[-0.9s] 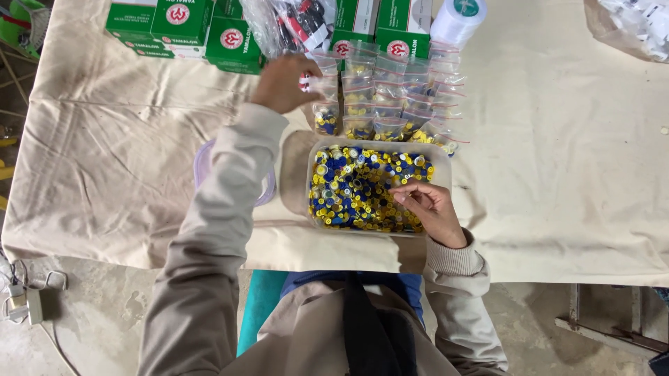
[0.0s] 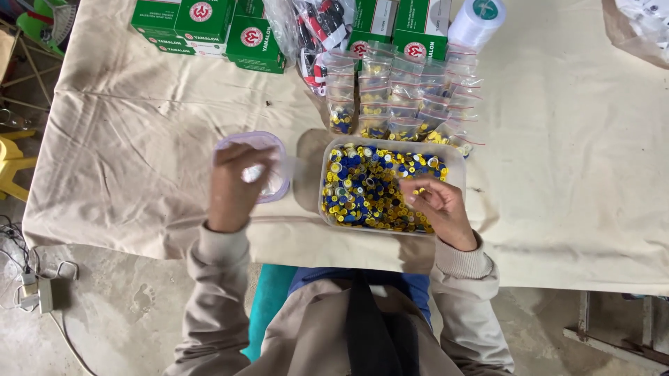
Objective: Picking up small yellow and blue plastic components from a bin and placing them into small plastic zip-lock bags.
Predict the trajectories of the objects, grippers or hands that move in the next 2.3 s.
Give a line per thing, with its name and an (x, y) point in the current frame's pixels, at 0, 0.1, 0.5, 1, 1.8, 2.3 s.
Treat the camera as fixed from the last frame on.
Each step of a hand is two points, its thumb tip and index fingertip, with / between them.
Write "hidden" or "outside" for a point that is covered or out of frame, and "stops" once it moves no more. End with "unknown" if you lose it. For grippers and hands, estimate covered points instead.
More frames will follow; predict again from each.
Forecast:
empty clear zip-lock bag: (274, 170) (336, 198) (397, 197) (401, 197) (392, 222) (389, 211)
left hand: (275, 163)/(278, 149) (328, 199)/(333, 172) (387, 209)/(388, 192) (391, 208)/(384, 215) (390, 213)/(400, 202) (366, 207)/(378, 176)
right hand: (407, 197)/(400, 181) (388, 219)/(397, 159) (384, 201)/(406, 166) (389, 211)/(412, 212) (396, 220)/(393, 216) (410, 217)/(408, 210)

